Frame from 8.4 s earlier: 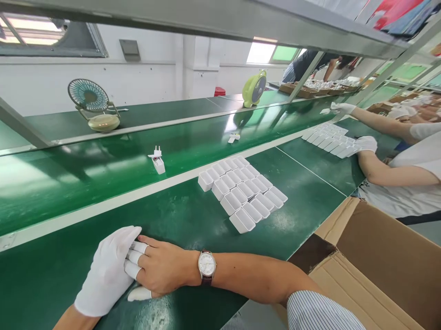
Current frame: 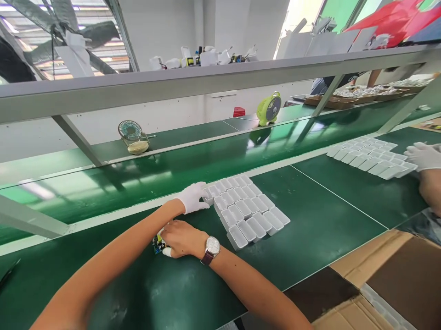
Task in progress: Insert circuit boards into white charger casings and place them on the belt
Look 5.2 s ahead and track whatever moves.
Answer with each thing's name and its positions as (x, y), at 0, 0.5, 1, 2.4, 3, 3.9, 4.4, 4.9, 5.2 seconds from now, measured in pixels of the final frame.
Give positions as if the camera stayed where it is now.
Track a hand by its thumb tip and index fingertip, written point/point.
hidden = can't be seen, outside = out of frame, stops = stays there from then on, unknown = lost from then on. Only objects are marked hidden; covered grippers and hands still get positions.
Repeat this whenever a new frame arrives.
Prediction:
circuit board with attached white plug: (159, 243) (160, 241) (164, 235) (150, 247) (151, 247) (153, 239) (152, 243) (148, 245) (144, 249)
white charger casing: (207, 195) (172, 214) (128, 238) (135, 252) (136, 252) (116, 248) (119, 251) (124, 249) (127, 254)
right hand: (166, 247)/(166, 238) (168, 247)/(162, 233) (166, 241)/(155, 228) (156, 248)/(136, 240) (158, 249)/(138, 236) (153, 244)/(148, 223) (151, 250)/(144, 230) (151, 250)/(137, 232) (149, 251)/(129, 237)

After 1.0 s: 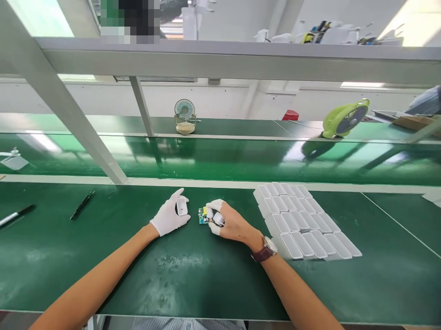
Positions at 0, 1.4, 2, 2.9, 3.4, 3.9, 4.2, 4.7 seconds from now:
circuit board with attached white plug: (207, 215) (198, 221) (198, 221) (202, 215) (200, 218) (198, 219) (194, 221) (193, 224)
white charger casing: (181, 206) (186, 220) (187, 221) (177, 211) (178, 214) (181, 214) (183, 219) (183, 222)
left hand: (186, 216)/(183, 188) (192, 223)/(195, 209) (193, 223)/(197, 214) (190, 225)/(187, 206) (191, 226)/(186, 211) (185, 219)/(188, 200) (184, 222)/(192, 203) (187, 223)/(194, 206)
right hand: (213, 221)/(205, 206) (207, 224)/(194, 211) (207, 226)/(195, 207) (207, 220)/(206, 199) (203, 225)/(201, 205) (205, 225)/(200, 204) (203, 225)/(192, 206) (202, 227)/(190, 215)

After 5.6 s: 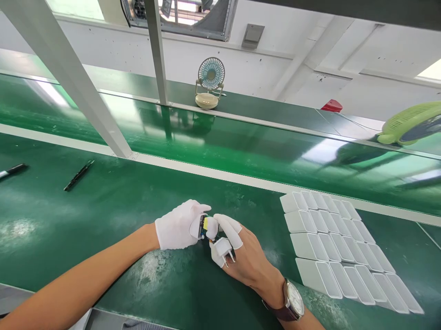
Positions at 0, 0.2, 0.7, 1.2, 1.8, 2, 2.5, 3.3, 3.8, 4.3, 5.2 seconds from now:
circuit board with attached white plug: (208, 227) (207, 227) (207, 225) (207, 225) (205, 220) (201, 213) (201, 211) (195, 216) stops
white charger casing: (196, 226) (197, 227) (197, 225) (197, 225) (207, 221) (203, 219) (204, 218) (200, 216) stops
left hand: (198, 227)/(209, 208) (199, 227)/(209, 209) (199, 226)/(209, 211) (199, 226)/(209, 216) (204, 227)/(208, 213) (200, 219)/(203, 211) (203, 219)/(205, 204) (196, 238)/(203, 194) (198, 224)/(201, 211) (199, 224)/(201, 211) (196, 232)/(201, 193)
right hand: (221, 237)/(210, 220) (220, 237)/(208, 220) (218, 237)/(205, 222) (217, 237)/(207, 216) (210, 235)/(216, 210) (212, 229)/(203, 216) (209, 231)/(199, 224) (204, 224)/(194, 218) (206, 227)/(206, 219) (206, 229)/(205, 217) (207, 225)/(198, 217)

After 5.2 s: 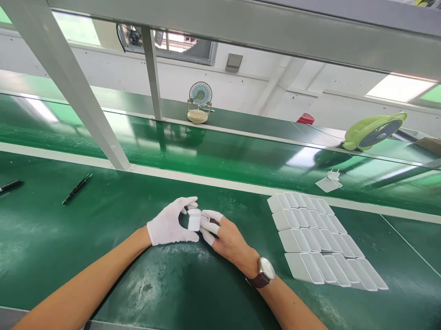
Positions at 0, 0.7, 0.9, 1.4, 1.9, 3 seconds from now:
left hand: (195, 235)/(197, 198) (201, 224)/(204, 205) (200, 223)/(203, 205) (196, 226)/(194, 195) (192, 226)/(188, 189) (204, 234)/(204, 205)
right hand: (204, 227)/(195, 220) (211, 212)/(202, 212) (210, 213)/(201, 213) (207, 220)/(197, 212) (201, 221)/(196, 218) (204, 212)/(194, 213)

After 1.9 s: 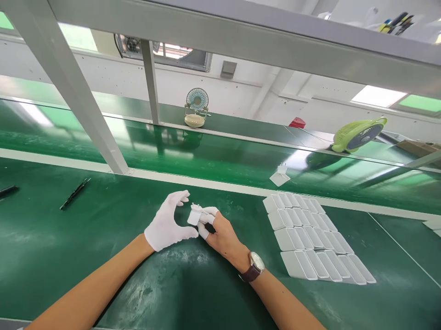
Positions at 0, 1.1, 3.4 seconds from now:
circuit board with attached white plug: (196, 215) (189, 219) (170, 148)
white charger casing: (201, 216) (197, 220) (176, 156)
white charger casing: (269, 204) (269, 204) (213, 194)
left hand: (192, 227)/(187, 190) (204, 234)/(203, 206) (234, 203)/(224, 205)
right hand: (201, 221)/(195, 218) (204, 213)/(193, 214) (199, 234)/(201, 232)

